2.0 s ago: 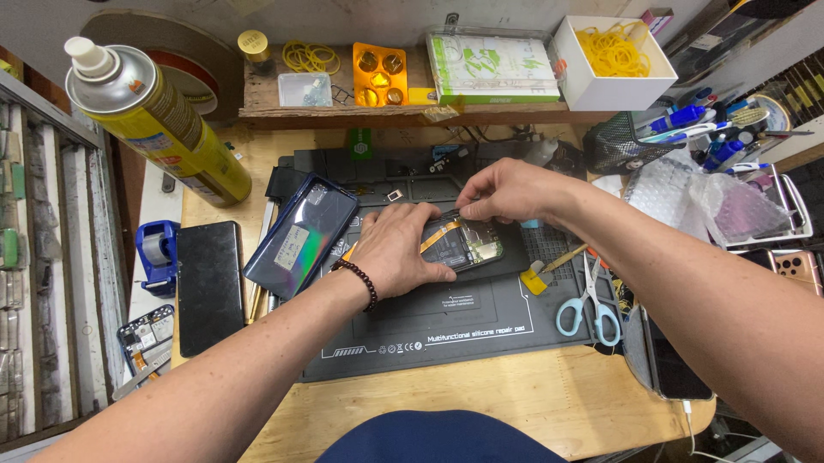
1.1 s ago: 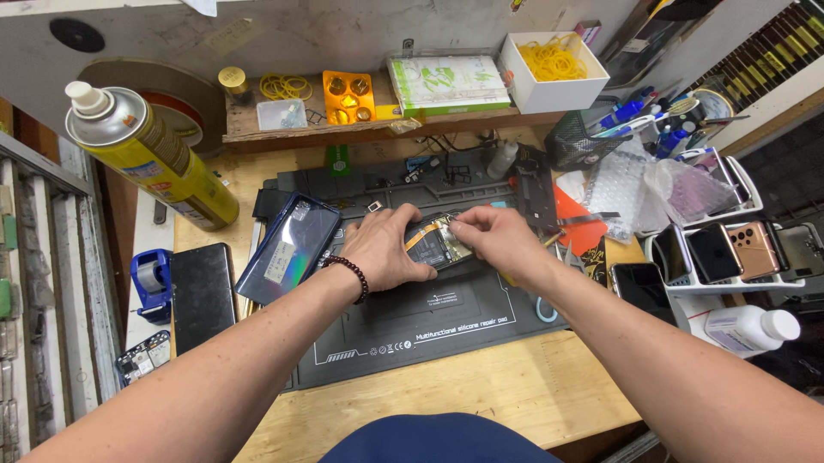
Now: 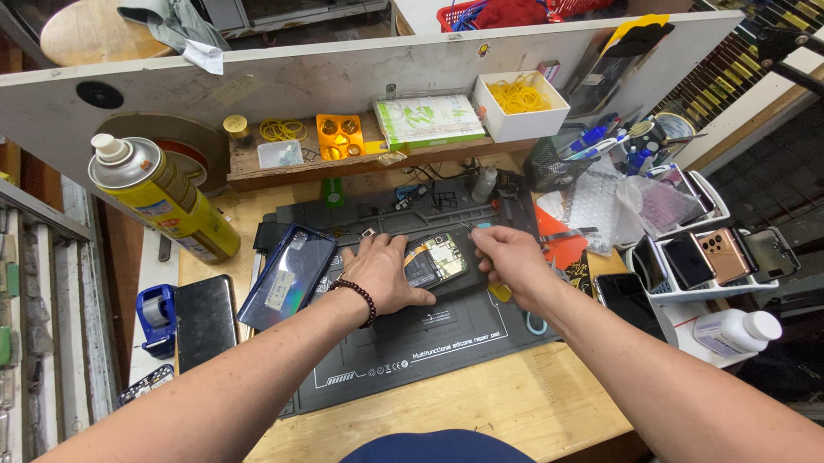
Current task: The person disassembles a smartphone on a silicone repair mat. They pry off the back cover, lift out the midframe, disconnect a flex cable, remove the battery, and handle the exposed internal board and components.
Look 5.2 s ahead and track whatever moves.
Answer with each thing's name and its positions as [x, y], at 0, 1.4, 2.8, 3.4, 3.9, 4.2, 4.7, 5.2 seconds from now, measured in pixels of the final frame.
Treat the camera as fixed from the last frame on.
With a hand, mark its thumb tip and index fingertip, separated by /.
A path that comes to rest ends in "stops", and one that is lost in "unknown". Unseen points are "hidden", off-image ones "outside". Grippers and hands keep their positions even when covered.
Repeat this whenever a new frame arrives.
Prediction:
black smartphone with exposed internals: [427, 262] [417, 229] [421, 246] [426, 245] [426, 242] [431, 231] [412, 239] [404, 215]
left hand: [428, 307]/[402, 246] [392, 176]/[461, 214] [407, 210]/[456, 240] [414, 208]/[463, 244] [415, 210]/[463, 240] [416, 194]/[464, 224] [395, 198]/[445, 216] [382, 179]/[427, 188]
right hand: [475, 235]/[471, 245] [466, 200]/[449, 214] [461, 232]/[451, 254] [466, 242]/[457, 253] [460, 241]/[450, 249] [468, 224]/[459, 236] [437, 233]/[447, 195] [394, 247]/[414, 182]

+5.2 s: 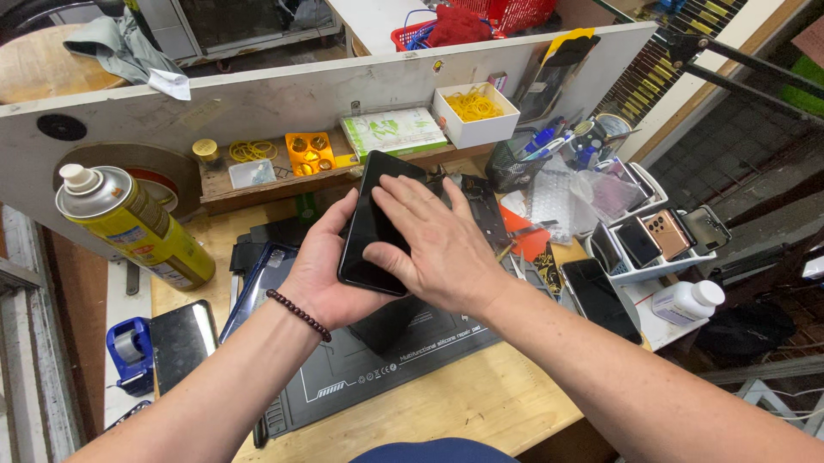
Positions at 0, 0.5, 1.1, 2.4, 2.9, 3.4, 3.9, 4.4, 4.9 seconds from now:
black smartphone with exposed internals: [379, 224] [389, 223] [415, 211] [396, 229] stops
left hand: [354, 191]/[398, 196] [372, 210]/[390, 218] [404, 219]/[406, 195] [391, 224]/[377, 190] [388, 223]/[390, 187] [392, 226]/[400, 205] [382, 221]/[398, 210] [382, 227]/[399, 217] [383, 227]/[400, 220]
right hand: [372, 255]/[385, 191] [393, 239]/[385, 207] [399, 213]/[377, 220] [374, 251]/[374, 230] [376, 249]/[377, 231] [374, 269]/[413, 203] [381, 258]/[416, 195] [385, 258]/[418, 207] [381, 259]/[418, 207]

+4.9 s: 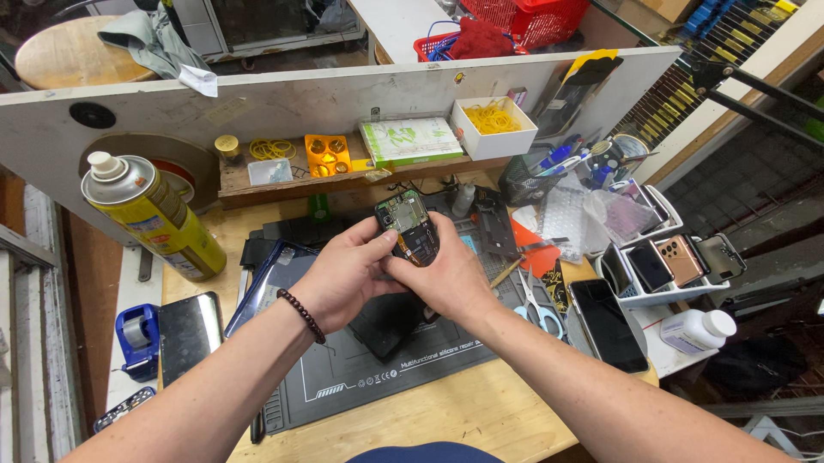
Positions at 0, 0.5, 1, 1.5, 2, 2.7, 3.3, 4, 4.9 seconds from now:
black smartphone with exposed internals: [412, 234] [411, 240] [415, 249] [424, 268] [418, 265] [410, 260] [406, 268] [401, 265] [405, 271]
left hand: [394, 233]/[411, 226] [393, 239]/[411, 234] [398, 245]/[412, 241] [400, 269]/[414, 268] [397, 273]/[407, 272] [402, 272]/[407, 271] [382, 258]/[391, 247] [383, 266]/[395, 262] [394, 285]/[400, 264]
right hand: [390, 264]/[430, 214] [393, 268]/[424, 223] [395, 273]/[422, 231] [407, 288]/[422, 252] [404, 291]/[418, 250] [396, 291]/[412, 242] [427, 248]/[409, 244] [422, 254]/[407, 259] [423, 269]/[411, 275]

